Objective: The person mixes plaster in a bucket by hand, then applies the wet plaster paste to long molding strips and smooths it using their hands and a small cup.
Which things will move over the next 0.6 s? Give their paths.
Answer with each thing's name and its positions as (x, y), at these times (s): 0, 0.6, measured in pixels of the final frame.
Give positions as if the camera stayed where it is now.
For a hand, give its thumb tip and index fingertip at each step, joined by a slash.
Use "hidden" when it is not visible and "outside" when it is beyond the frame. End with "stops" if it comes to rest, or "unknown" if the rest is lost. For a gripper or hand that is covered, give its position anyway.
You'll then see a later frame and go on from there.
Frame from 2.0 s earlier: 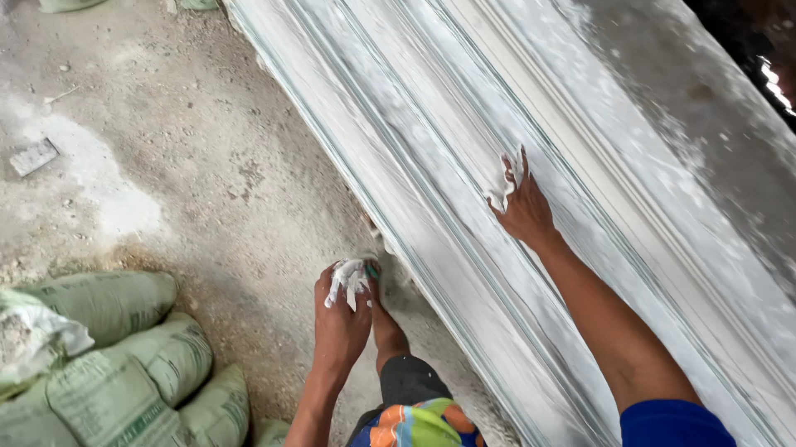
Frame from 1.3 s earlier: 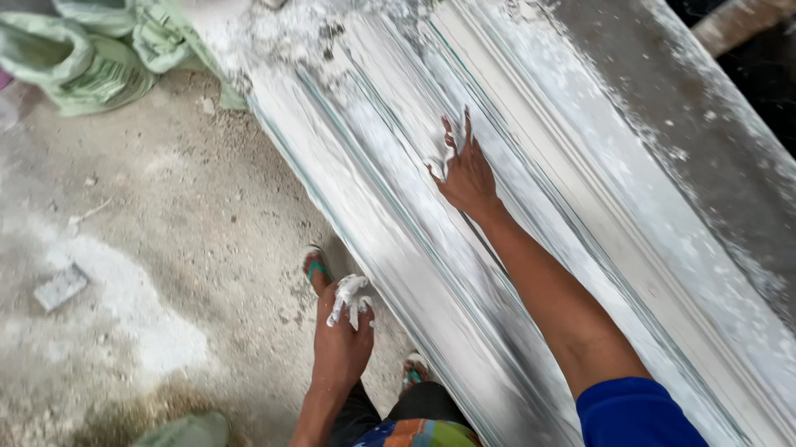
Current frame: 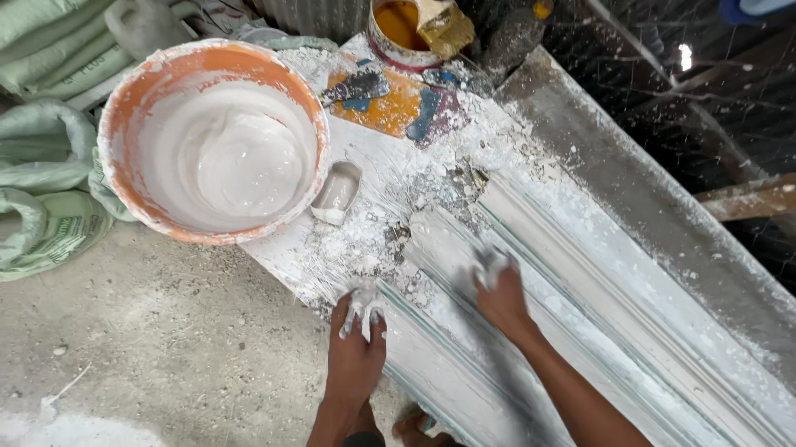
left hand: (375, 317)/(368, 294) (377, 334)/(378, 310)
right hand: (472, 265)/(472, 255) (507, 324)/(520, 329)

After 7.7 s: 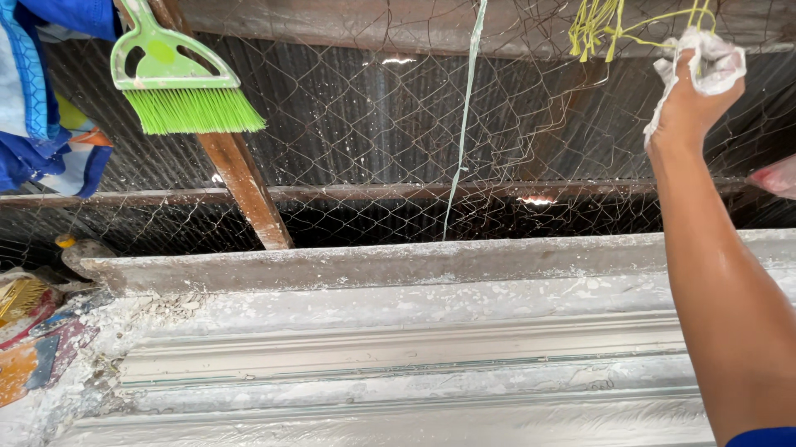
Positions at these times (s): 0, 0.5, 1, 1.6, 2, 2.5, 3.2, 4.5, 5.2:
yellow string loop: (682, 17) (648, 90) (385, 434) outside outside outside outside outside outside
yellow string loop: (641, 37) (621, 92) hidden hidden hidden (17, 439) outside stops
right hand: (689, 49)/(739, 66) (653, 112)/(653, 108) (433, 418)/(434, 412) outside outside (72, 416)/(47, 424) outside outside outside

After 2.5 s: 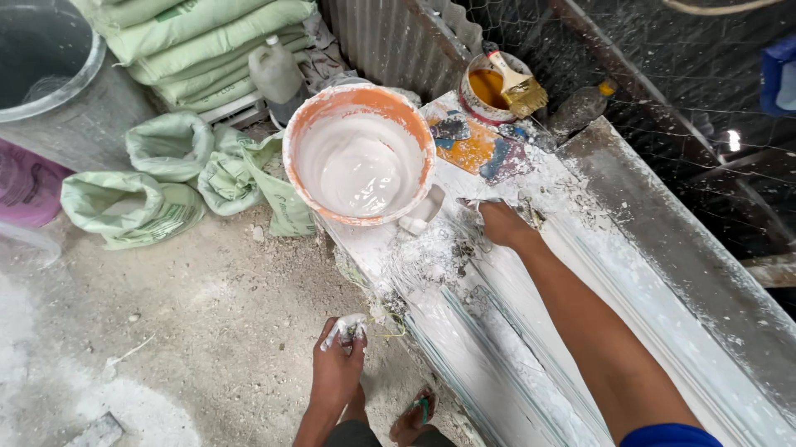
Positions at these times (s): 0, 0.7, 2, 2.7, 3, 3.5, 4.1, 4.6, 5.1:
yellow string loop: (389, 328) (423, 286) (422, 302) (427, 304) (435, 318) (422, 288) stops
yellow string loop: (468, 206) (483, 239) stops
left hand: (359, 335)/(357, 328) (414, 291)/(410, 289) (403, 285)/(400, 284) (397, 327)/(401, 322) (419, 333)/(430, 307) (489, 435)/(506, 395) (414, 342)/(421, 315) (408, 335)/(424, 307) (406, 331)/(419, 311)
right hand: (495, 223)/(469, 206) (415, 326)/(428, 308) (427, 312)/(465, 316) (444, 334)/(453, 327) (455, 365)/(468, 359) (536, 444)/(536, 429) (411, 306)/(424, 290) (420, 324)/(439, 312) unknown

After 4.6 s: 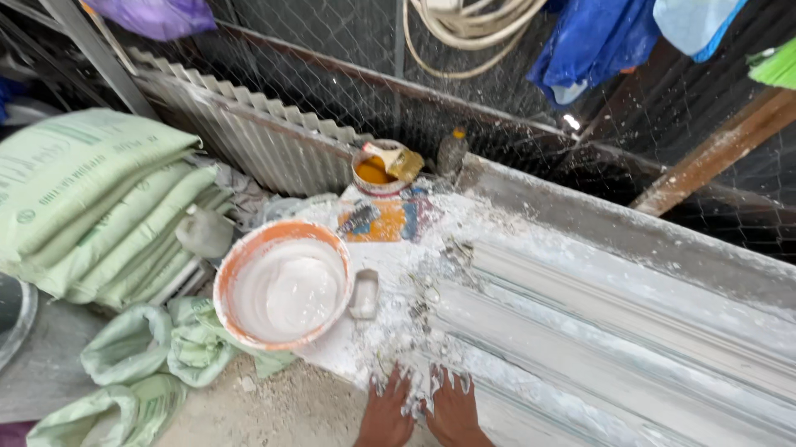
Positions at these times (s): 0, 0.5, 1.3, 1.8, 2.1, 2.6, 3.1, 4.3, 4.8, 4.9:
left hand: (414, 420)/(416, 383) (408, 417)/(412, 391) (381, 430)/(378, 426) (419, 414)/(419, 389) (418, 412)/(416, 380) outside/(545, 424) (414, 295)/(410, 288) (406, 306)/(404, 305) (413, 311)/(408, 308) (413, 314)/(408, 311)

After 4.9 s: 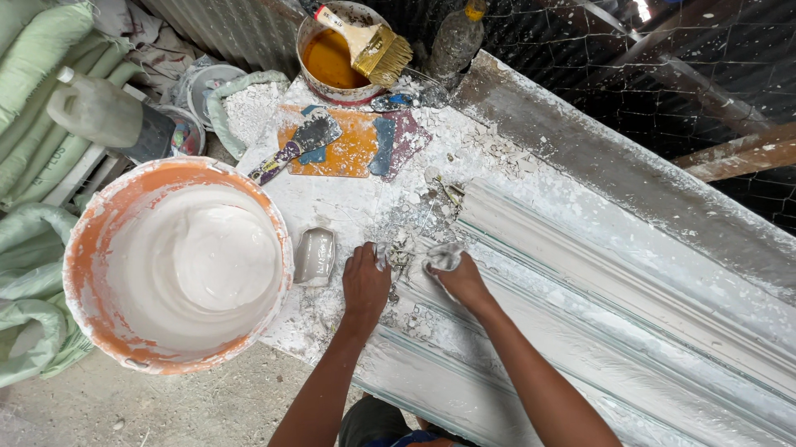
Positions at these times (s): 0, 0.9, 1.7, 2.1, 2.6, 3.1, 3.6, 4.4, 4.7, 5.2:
yellow string loop: (407, 256) (430, 272) (396, 259) (396, 259) (396, 259) (396, 259) (396, 259) (396, 259) hidden hidden
left hand: (381, 257)/(375, 251) (398, 294)/(402, 274) (479, 321)/(477, 289) (417, 290)/(413, 262) (406, 288)/(406, 279) (458, 309)/(455, 282) (391, 300)/(386, 290) (393, 345)/(387, 325) (376, 405)/(363, 380) outside
right hand: (420, 268)/(438, 255) (462, 276)/(483, 272) (521, 328)/(516, 319) (421, 264)/(422, 254) (407, 287)/(427, 290) (575, 326)/(575, 314) (446, 226)/(446, 225) (535, 350)/(553, 360) (426, 288)/(423, 252) (428, 181)/(440, 169)

